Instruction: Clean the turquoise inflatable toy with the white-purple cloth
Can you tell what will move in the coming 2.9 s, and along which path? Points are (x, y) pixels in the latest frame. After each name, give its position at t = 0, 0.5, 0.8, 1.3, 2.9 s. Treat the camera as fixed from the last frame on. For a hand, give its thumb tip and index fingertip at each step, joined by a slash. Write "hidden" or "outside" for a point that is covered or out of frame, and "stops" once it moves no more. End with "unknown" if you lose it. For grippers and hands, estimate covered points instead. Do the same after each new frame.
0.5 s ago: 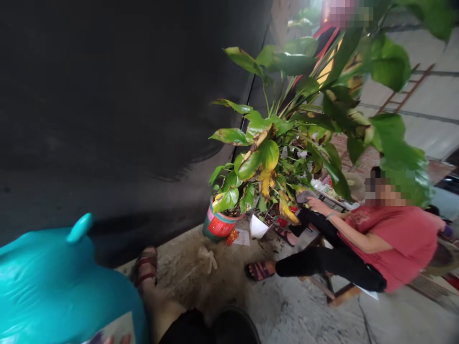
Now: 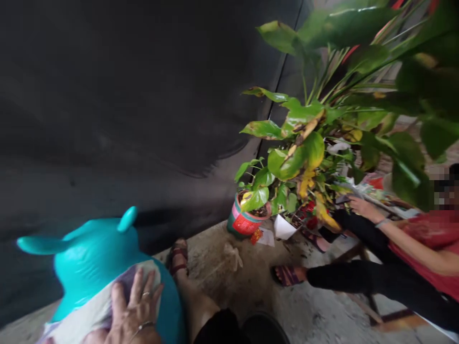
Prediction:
white-purple striped cloth: (108, 308) outside outside outside outside
right hand: (95, 338)/(119, 289) outside outside/(116, 325) outside/(120, 329) outside

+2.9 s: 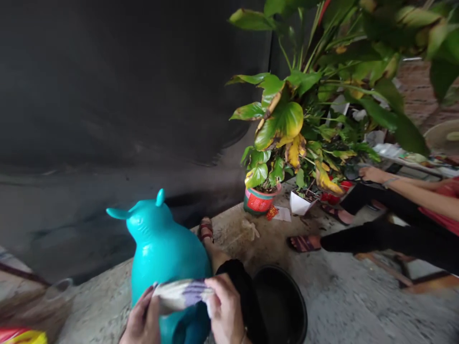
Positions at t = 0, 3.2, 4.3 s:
white-purple striped cloth: (183, 293) (290, 314) (290, 306)
left hand: (159, 299)/(156, 296) (290, 284)/(289, 297) (291, 294)/(269, 282)

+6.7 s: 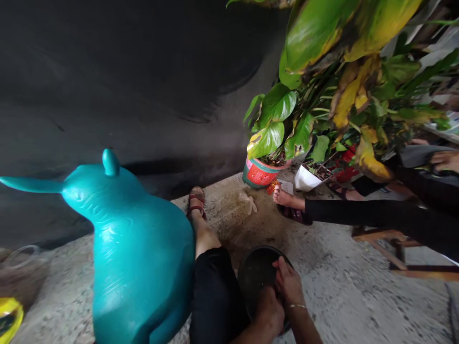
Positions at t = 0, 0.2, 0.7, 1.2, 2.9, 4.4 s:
white-purple striped cloth: (278, 291) (279, 291) (280, 290) (272, 265) (118, 292) (64, 247)

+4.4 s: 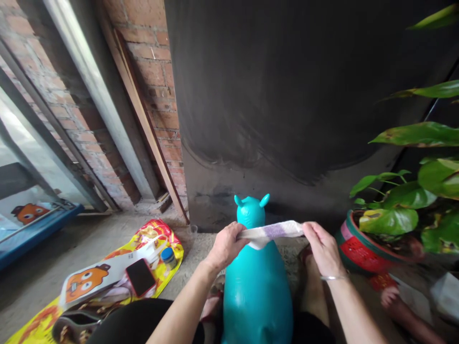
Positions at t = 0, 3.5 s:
white-purple striped cloth: (269, 232) (247, 273)
left hand: (246, 243)/(247, 238) (236, 296)/(232, 284)
right hand: (305, 228)/(300, 232) (249, 273)/(249, 258)

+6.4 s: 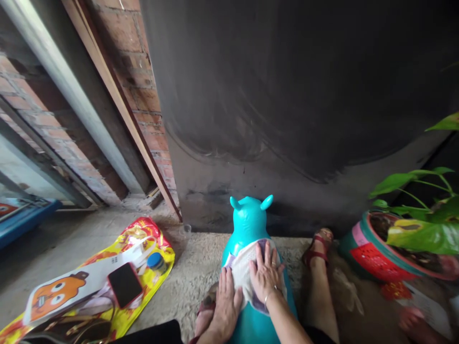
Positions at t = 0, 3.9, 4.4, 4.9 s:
white-purple striped cloth: (249, 272) (262, 289) (254, 270) (252, 302)
right hand: (255, 264)/(258, 247) (274, 310)/(270, 303) (263, 256)/(272, 247) (279, 301)/(280, 282)

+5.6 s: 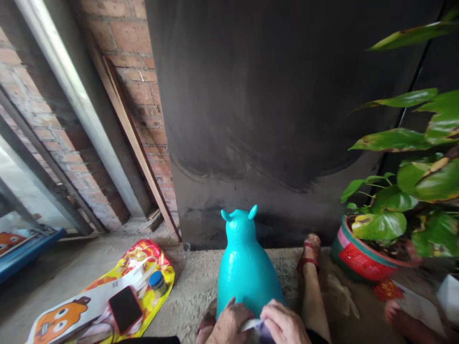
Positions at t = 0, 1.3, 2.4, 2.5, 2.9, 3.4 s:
white-purple striped cloth: (255, 328) (250, 299) (249, 299) (250, 303) (250, 302) (243, 273)
right hand: (268, 318)/(263, 326) (285, 322)/(277, 313) (256, 306)/(262, 287) (258, 314)/(265, 294) (256, 306)/(264, 284) (247, 269)/(254, 255)

